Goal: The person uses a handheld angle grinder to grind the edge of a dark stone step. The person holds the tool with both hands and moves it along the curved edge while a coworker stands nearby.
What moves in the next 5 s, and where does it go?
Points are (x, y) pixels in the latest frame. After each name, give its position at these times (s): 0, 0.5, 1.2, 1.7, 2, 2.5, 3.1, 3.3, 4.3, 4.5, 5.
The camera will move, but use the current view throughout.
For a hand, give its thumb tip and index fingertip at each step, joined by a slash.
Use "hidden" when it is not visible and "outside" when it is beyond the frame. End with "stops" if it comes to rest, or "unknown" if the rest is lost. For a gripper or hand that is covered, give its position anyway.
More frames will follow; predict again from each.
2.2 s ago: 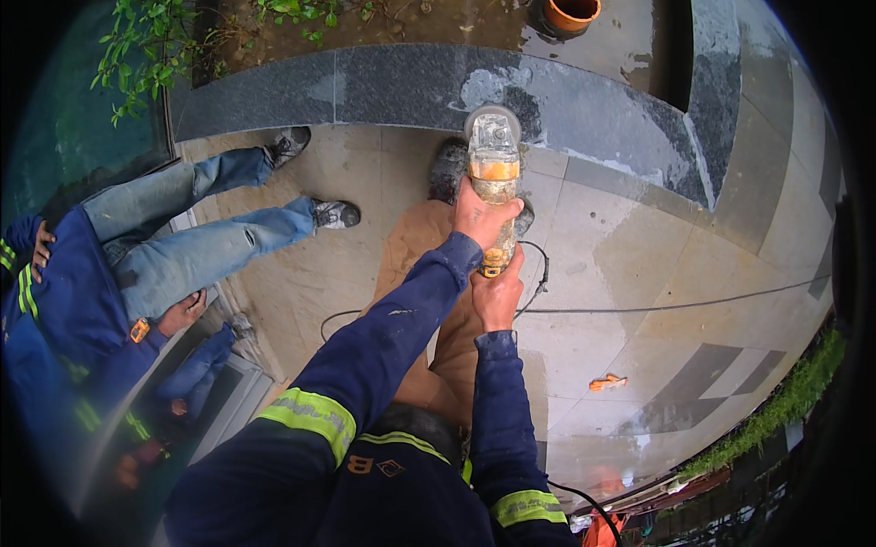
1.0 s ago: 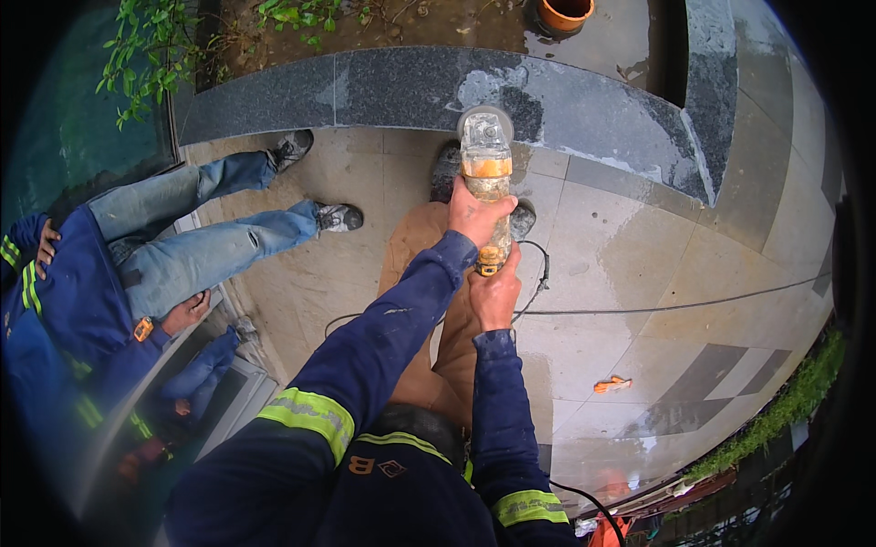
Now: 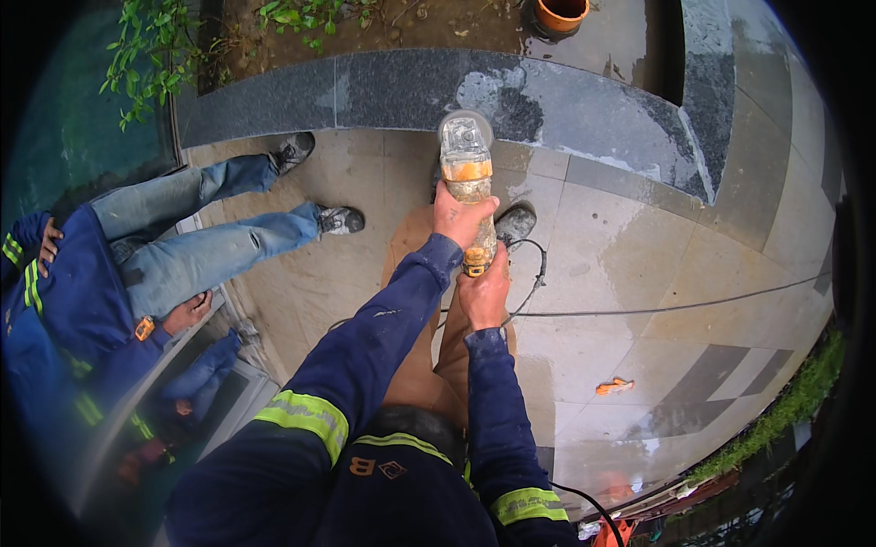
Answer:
orange and silver corded angle grinder: (469, 187) (476, 202) (481, 207) (484, 206) (479, 204) (472, 203) (468, 203) (461, 204) (463, 201) (467, 191) (465, 190)
left hand: (494, 200)/(467, 179) (501, 215)/(473, 193) (503, 220)/(476, 197) (507, 221)/(481, 195) (503, 219)/(478, 196) (495, 216)/(470, 193) (492, 215)/(468, 192) (485, 214)/(460, 192) (487, 211)/(461, 190) (488, 204)/(464, 182) (489, 202)/(462, 181)
right hand: (468, 271)/(500, 240) (469, 283)/(503, 254) (468, 285)/(502, 258) (469, 284)/(505, 257) (469, 283)/(501, 256) (465, 277)/(498, 250) (462, 277)/(494, 252) (458, 276)/(489, 250) (458, 275)/(491, 249) (460, 269)/(494, 242) (461, 270)/(495, 240)

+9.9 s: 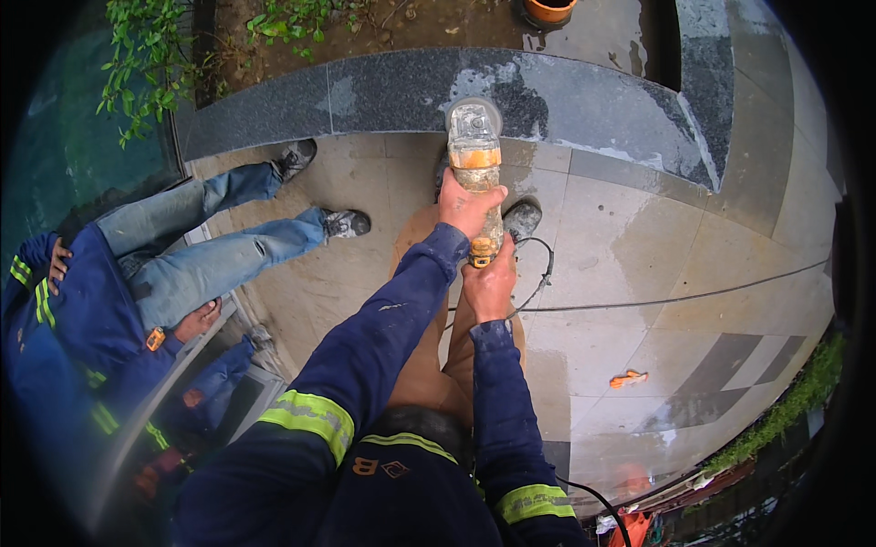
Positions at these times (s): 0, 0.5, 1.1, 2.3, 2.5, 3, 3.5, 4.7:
orange and silver corded angle grinder: (476, 176) (476, 177) (478, 180) (481, 184) (472, 180) (467, 185) (476, 179) (471, 197)

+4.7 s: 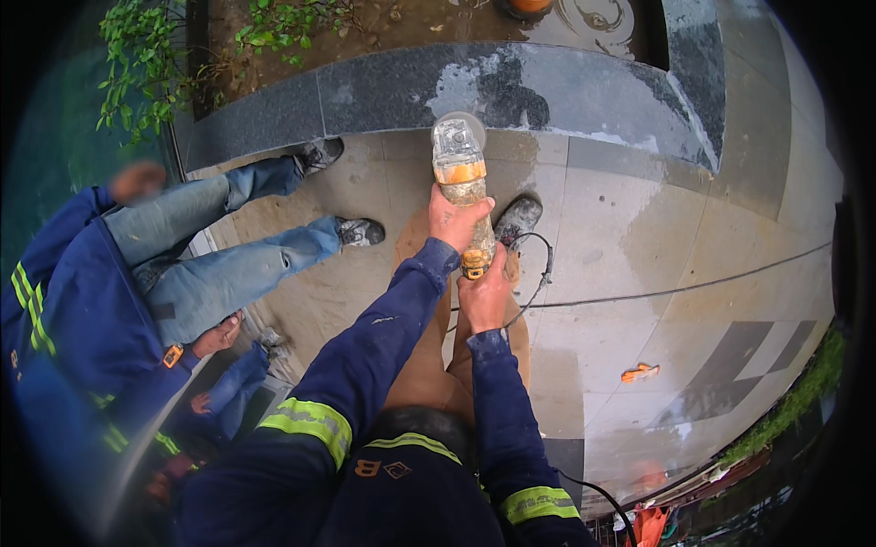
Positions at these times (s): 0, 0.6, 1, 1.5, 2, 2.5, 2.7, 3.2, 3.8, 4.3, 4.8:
left hand: (490, 198)/(463, 178) (502, 212)/(473, 189) (503, 209)/(473, 184) (487, 214)/(461, 191) (487, 205)/(463, 181) (481, 201)/(456, 177) (485, 205)/(461, 182) (482, 203)/(457, 179) stops

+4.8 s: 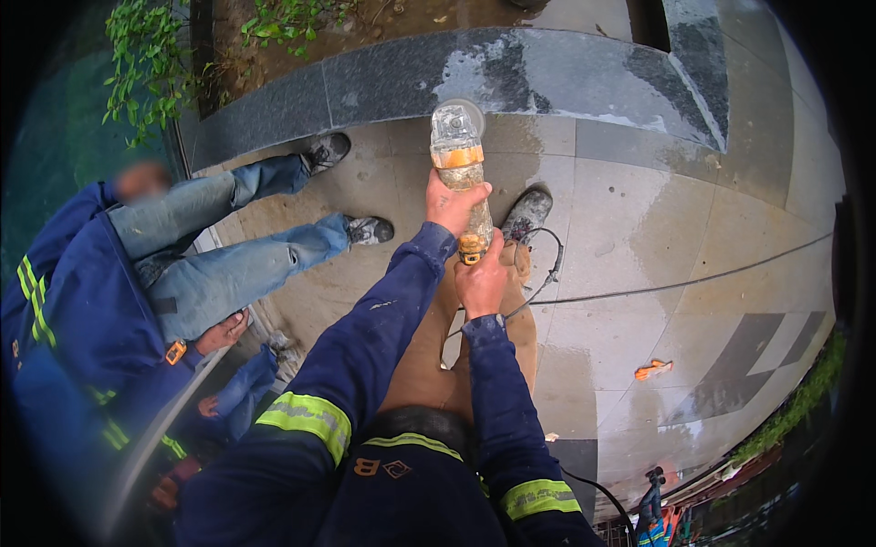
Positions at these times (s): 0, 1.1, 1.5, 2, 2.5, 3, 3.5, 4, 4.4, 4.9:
orange and silver corded angle grinder: (460, 175) (499, 191) (499, 190) (504, 183) (499, 183) (505, 183) (505, 180) (499, 186) stops
left hand: (489, 187)/(463, 166) (522, 204)/(493, 181) (522, 205)/(494, 182) (528, 200)/(497, 175) (523, 199)/(495, 175) (527, 200)/(499, 176) (529, 198)/(502, 172) (524, 202)/(496, 176) stops
right hand: (467, 261)/(498, 228) (485, 265)/(523, 243) (488, 269)/(522, 244) (489, 263)/(525, 239) (487, 257)/(524, 238) (491, 263)/(526, 239) (487, 266)/(524, 240) stops

